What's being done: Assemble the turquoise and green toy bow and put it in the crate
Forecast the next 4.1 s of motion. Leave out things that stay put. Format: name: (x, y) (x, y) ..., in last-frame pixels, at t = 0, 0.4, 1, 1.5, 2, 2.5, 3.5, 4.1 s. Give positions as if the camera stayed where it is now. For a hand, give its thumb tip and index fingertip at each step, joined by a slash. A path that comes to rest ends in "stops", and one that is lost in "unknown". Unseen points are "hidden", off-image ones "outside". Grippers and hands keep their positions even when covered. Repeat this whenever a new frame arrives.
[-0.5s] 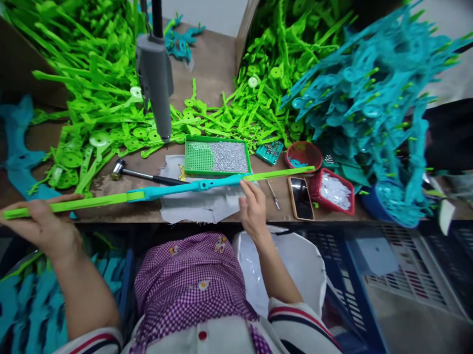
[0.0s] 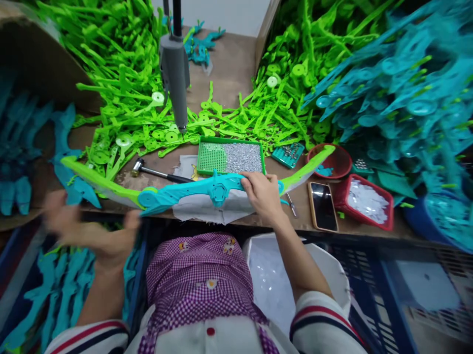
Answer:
turquoise and green toy bow: (217, 190) (208, 191) (208, 191) (211, 185) (214, 184) (213, 182) (215, 180) (220, 189)
right hand: (241, 179)/(236, 177) (235, 192)/(233, 182) (238, 190)/(236, 186) (248, 189)/(245, 177) (270, 187)/(265, 178) (268, 184)/(263, 177) (269, 184)/(265, 175) (295, 189)/(284, 191)

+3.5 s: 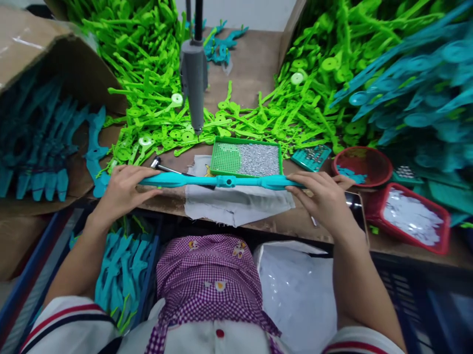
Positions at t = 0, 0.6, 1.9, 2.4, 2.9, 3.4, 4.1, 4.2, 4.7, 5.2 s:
turquoise and green toy bow: (228, 181) (232, 190) (163, 249) (77, 341) (78, 289) hidden hidden hidden hidden hidden
small hammer with black handle: (176, 172) (176, 172) (176, 172) (176, 172) (176, 172) (176, 172) (176, 172) (176, 172) (182, 175) (182, 188)
left hand: (159, 187)/(159, 175) (157, 201)/(158, 194) (147, 256)/(144, 237) (117, 320)/(100, 313) unknown
right hand: (286, 187)/(282, 177) (316, 195)/(304, 196) (273, 237)/(272, 231) (178, 247)/(175, 238) (199, 239)/(196, 235) (247, 230)/(241, 225) (200, 191)/(201, 183) (198, 188)/(199, 183) (192, 187)/(197, 180) (206, 205)/(209, 203)

